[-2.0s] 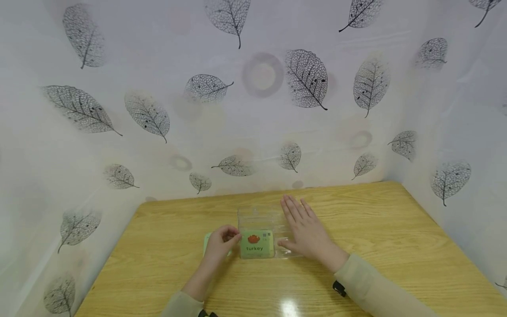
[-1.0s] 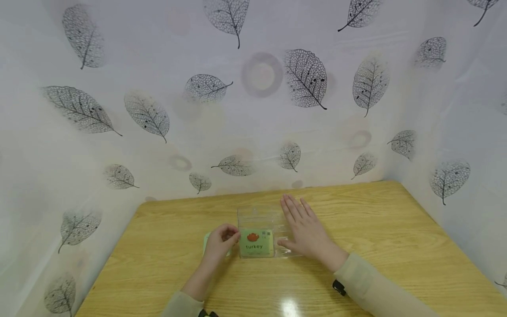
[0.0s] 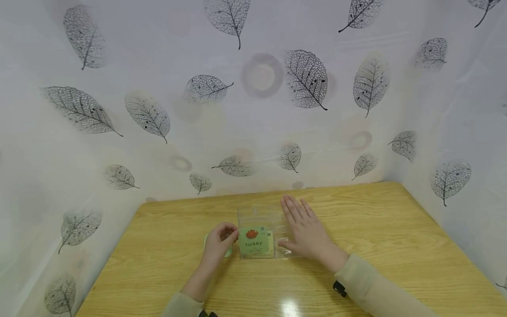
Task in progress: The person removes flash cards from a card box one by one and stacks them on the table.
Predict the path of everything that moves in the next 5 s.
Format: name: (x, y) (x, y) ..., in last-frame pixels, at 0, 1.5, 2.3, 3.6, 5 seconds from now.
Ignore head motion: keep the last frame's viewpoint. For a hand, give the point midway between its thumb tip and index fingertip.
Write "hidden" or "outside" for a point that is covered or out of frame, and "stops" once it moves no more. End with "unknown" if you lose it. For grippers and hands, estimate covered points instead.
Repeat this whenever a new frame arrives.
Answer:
green turkey flash card: (253, 240) (248, 237) (243, 237) (232, 239) (221, 240)
left hand: (237, 233) (232, 229) (226, 229) (216, 229) (204, 231)

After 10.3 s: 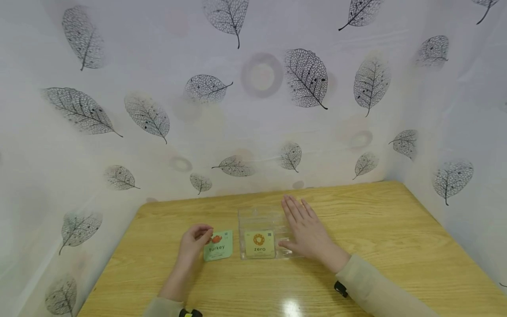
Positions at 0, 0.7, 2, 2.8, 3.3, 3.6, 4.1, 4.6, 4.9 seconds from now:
left hand: (211, 230) (218, 233) (230, 236) (239, 237) (243, 237) stops

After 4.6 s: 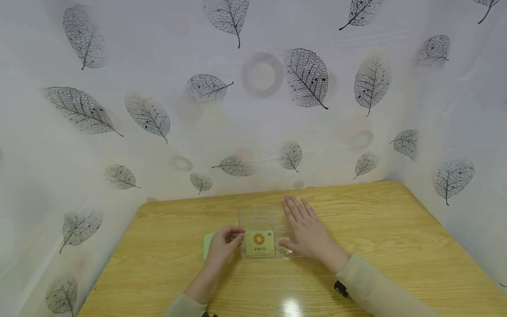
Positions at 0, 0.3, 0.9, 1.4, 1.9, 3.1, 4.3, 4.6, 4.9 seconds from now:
yellow zero flash card: (260, 243) (260, 243) (259, 243) (258, 243) (256, 243) (255, 239) (250, 236) (249, 236) (246, 236)
left hand: (244, 234) (245, 236) (246, 237) (245, 235) (244, 235) (241, 231) (236, 229) (234, 229) (231, 229)

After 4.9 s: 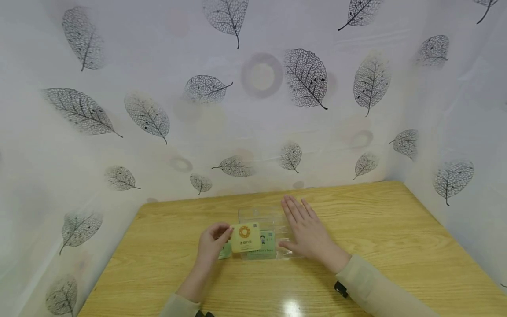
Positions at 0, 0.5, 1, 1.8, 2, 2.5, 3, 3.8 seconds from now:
yellow zero flash card: (246, 237) (240, 238) (236, 237) (228, 237) (226, 238) (222, 238) (220, 240) (216, 242)
left hand: (231, 230) (225, 229) (221, 228) (213, 229) (211, 229) (207, 230) (207, 231) (203, 233)

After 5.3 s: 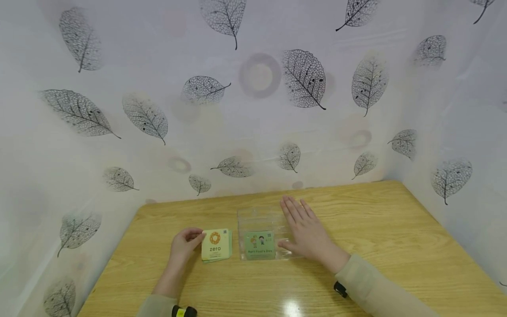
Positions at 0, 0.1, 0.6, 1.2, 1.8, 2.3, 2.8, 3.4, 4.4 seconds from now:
yellow zero flash card: (215, 244) (216, 244) (216, 254) stops
left hand: (202, 234) (202, 234) (201, 233) (201, 231) (202, 230) (204, 231) (207, 231) (213, 232) (222, 237)

